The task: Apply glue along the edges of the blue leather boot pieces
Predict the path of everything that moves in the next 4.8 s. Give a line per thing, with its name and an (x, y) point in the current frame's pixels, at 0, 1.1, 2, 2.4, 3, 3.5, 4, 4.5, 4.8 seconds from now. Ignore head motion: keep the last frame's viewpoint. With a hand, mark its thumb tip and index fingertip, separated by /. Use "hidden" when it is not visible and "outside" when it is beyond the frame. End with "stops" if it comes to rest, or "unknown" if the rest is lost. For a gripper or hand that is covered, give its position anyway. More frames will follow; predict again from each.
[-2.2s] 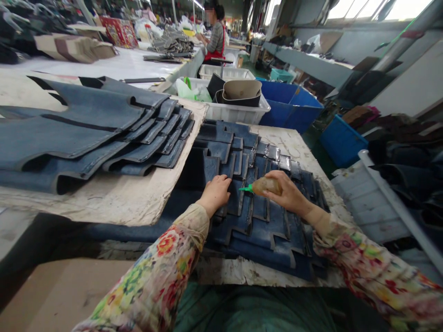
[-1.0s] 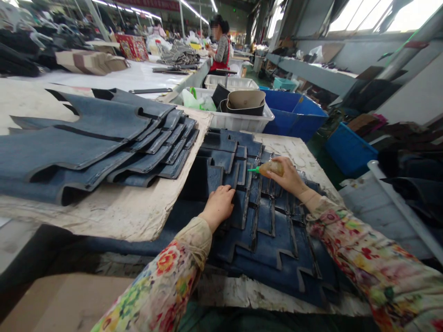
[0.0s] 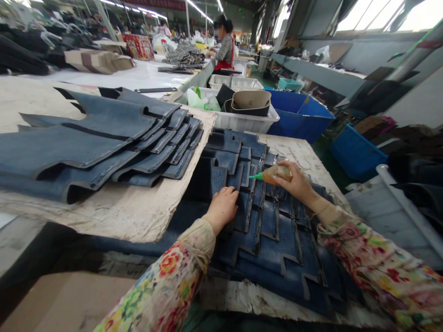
amber glue bottle with green nozzle: (275, 174) (271, 169) (270, 157) (268, 153) (266, 147) (263, 143) (264, 145) (264, 146) (267, 150)
right hand: (273, 177)/(277, 164) (270, 172)/(272, 160) (268, 160)/(272, 149) (266, 156)/(270, 146) (263, 149)/(267, 141) (260, 144)/(264, 137) (262, 142)/(266, 138) (262, 141)/(265, 139) (265, 143)/(265, 144)

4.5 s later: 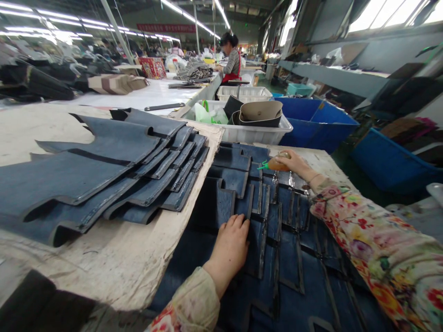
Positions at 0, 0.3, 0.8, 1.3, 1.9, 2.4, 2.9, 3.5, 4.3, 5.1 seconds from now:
amber glue bottle with green nozzle: (278, 162) (282, 169) (281, 170) (283, 177) (283, 189) (285, 199) (285, 185) (278, 183) (278, 209) (278, 229)
left hand: (247, 240)/(251, 222) (248, 240)/(251, 221) (248, 240)/(250, 221) (248, 239)/(251, 222) (248, 240)/(250, 223) (248, 241)/(250, 223) (248, 241)/(251, 224) (236, 221)/(241, 211) (226, 220)/(228, 207) (227, 220)/(228, 209)
right hand: (276, 158)/(279, 154) (279, 161)/(280, 161) (280, 164)/(281, 160) (282, 173)/(282, 165) (283, 188)/(283, 177) (287, 202)/(285, 188) (284, 188)/(287, 175) (276, 183)/(280, 171) (276, 206)/(276, 194) (279, 230)/(278, 211)

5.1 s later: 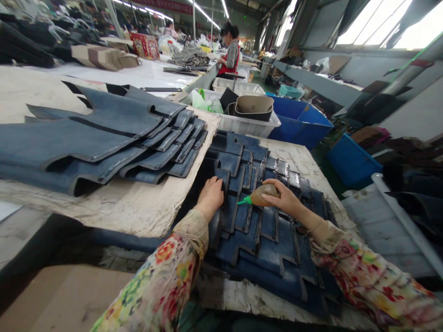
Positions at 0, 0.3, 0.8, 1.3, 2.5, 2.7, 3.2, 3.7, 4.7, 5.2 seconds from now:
amber glue bottle with green nozzle: (262, 196) (261, 199) (261, 214) (262, 222) (258, 201) (259, 204) (261, 190) (260, 173) (262, 168) (262, 165)
right hand: (263, 195)/(263, 183) (261, 202)/(262, 189) (262, 213)/(262, 201) (264, 222)/(262, 208) (259, 208)/(260, 194) (259, 209)/(260, 194) (260, 196)/(262, 182) (259, 176)/(262, 165) (261, 169)/(266, 159) (261, 167)/(266, 155)

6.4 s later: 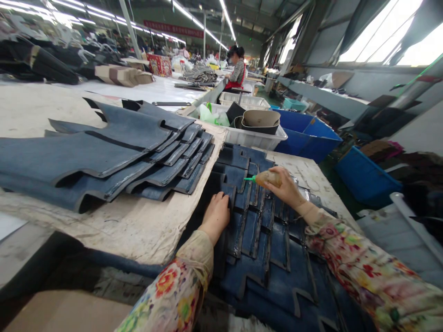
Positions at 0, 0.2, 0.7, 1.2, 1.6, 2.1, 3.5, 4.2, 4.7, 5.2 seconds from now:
amber glue bottle with green nozzle: (267, 179) (266, 172) (267, 168) (266, 167) (266, 166) (263, 162) (262, 157) (261, 157) (264, 164) (264, 165)
right hand: (265, 183)/(268, 171) (266, 176)/(269, 165) (266, 170)/(271, 161) (264, 166)/(269, 159) (265, 165)/(269, 159) (262, 161)/(265, 155) (260, 155)/(265, 151) (259, 156)/(264, 151) (263, 157)/(263, 159) (263, 159)/(264, 159)

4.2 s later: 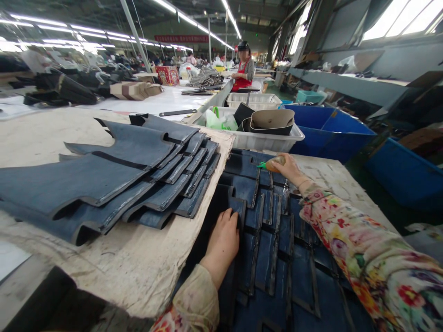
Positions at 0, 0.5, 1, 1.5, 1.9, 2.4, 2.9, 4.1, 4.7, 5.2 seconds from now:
amber glue bottle with green nozzle: (274, 164) (278, 173) (278, 175) (277, 182) (277, 193) (279, 202) (271, 207) (271, 242) (274, 264) (277, 284)
left hand: (235, 228)/(237, 214) (235, 229)/(237, 214) (235, 228)/(237, 214) (236, 228)/(238, 214) (236, 228)/(237, 216) (234, 228)/(236, 215) (229, 223)/(232, 213) (226, 218)/(231, 210) (229, 222)/(232, 211) (228, 222)/(231, 211)
right hand: (272, 163)/(277, 157) (276, 165)/(276, 166) (277, 168)/(277, 167) (278, 178)/(279, 171) (276, 194)/(277, 182) (278, 201)/(277, 188) (270, 207)/(270, 193) (271, 245)/(271, 226) (273, 264)/(272, 241) (281, 291)/(278, 261)

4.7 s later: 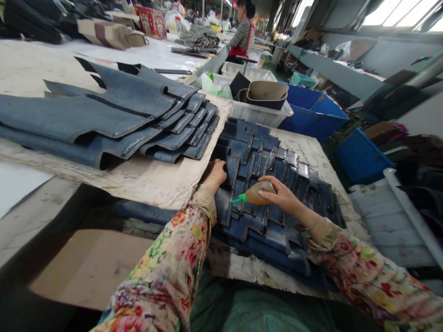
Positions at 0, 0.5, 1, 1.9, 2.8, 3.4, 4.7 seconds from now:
amber glue bottle with green nozzle: (259, 194) (260, 202) (261, 215) (258, 204) (255, 190) (253, 176) (257, 162)
right hand: (259, 192)/(258, 181) (263, 203)/(262, 191) (262, 217)/(260, 201) (260, 207)/(260, 191) (255, 195)/(255, 181) (252, 182)/(253, 169) (255, 164)/(258, 153)

